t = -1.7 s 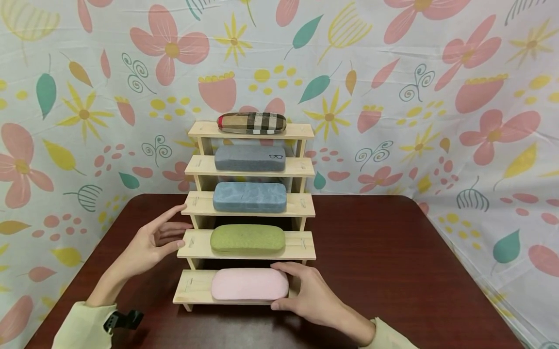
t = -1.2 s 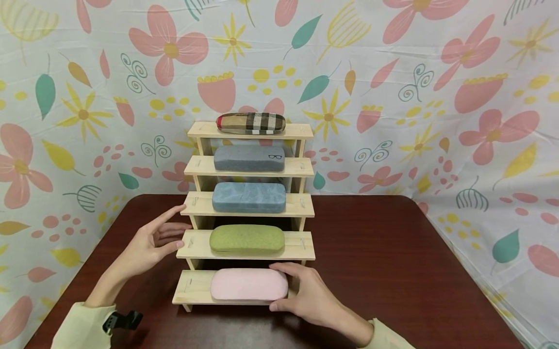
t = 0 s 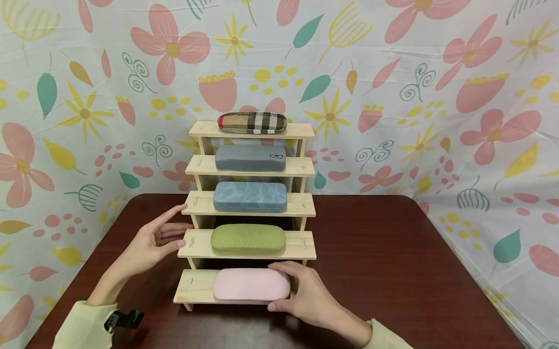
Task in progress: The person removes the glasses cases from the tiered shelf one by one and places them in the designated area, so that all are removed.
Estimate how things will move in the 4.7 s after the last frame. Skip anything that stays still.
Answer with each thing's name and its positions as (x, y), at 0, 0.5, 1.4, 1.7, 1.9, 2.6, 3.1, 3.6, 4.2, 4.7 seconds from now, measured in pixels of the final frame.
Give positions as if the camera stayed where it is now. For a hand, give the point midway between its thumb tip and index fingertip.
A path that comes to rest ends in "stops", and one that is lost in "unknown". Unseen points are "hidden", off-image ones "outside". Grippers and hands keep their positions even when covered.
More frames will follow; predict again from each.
pink glasses case: (252, 284) (253, 284) (255, 284) (257, 283) (259, 282) (269, 274) (278, 267) (291, 256) (310, 244) (324, 238)
right hand: (277, 286) (276, 285) (280, 284) (282, 284) (284, 282) (296, 274) (306, 267) (318, 257) (338, 245) (352, 239)

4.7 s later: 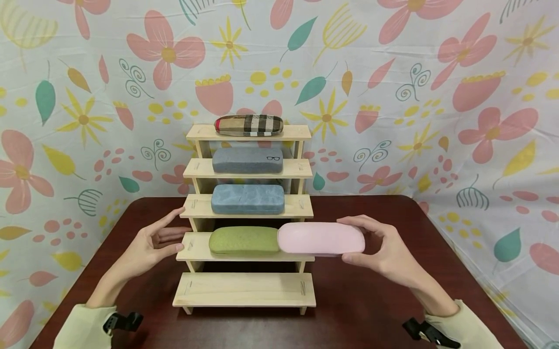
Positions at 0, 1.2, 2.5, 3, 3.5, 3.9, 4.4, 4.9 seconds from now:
pink glasses case: (321, 238) (356, 227) (346, 219) (340, 219) (340, 219) (338, 217) stops
right hand: (350, 240) (383, 226) (367, 217) (360, 217) (360, 216) stops

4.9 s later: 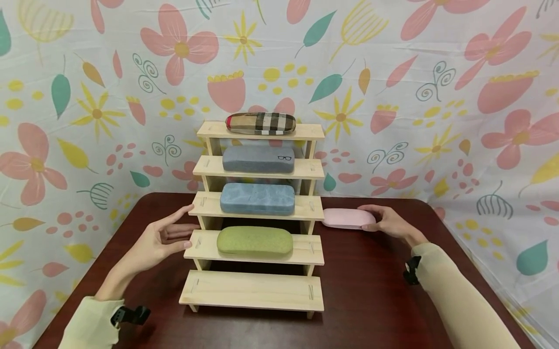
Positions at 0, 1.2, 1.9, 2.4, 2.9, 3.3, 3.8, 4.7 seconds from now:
right hand: (368, 218) (368, 217) (368, 217) (379, 218) (375, 224) (363, 239) (332, 251) (290, 244)

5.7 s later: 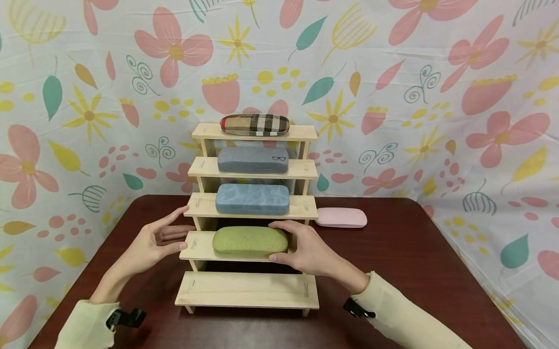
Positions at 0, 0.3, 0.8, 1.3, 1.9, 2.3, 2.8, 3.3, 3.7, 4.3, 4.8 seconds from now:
green glasses case: (252, 241) (251, 242) (253, 243) (254, 243) (255, 244) (256, 244) (256, 244) (257, 246) (259, 248) (264, 248) (270, 248)
right hand: (277, 241) (277, 241) (281, 242) (277, 242) (281, 243) (281, 243) (280, 245) (281, 245) (282, 246) (289, 247) (296, 248)

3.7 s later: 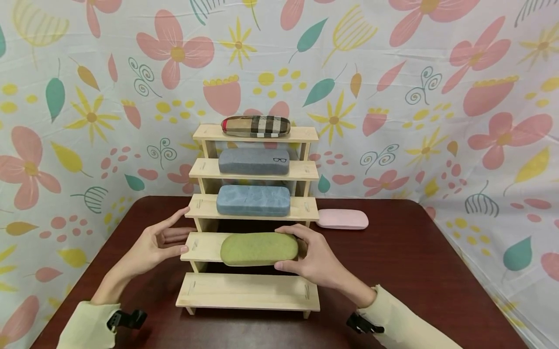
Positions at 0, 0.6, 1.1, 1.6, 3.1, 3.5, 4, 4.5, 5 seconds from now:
green glasses case: (259, 249) (265, 249) (271, 249) (282, 249) (358, 243) (369, 246) (363, 248) (354, 244) (352, 243)
right hand: (282, 247) (290, 248) (296, 249) (308, 249) (386, 244) (395, 248) (388, 247) (377, 242) (373, 241)

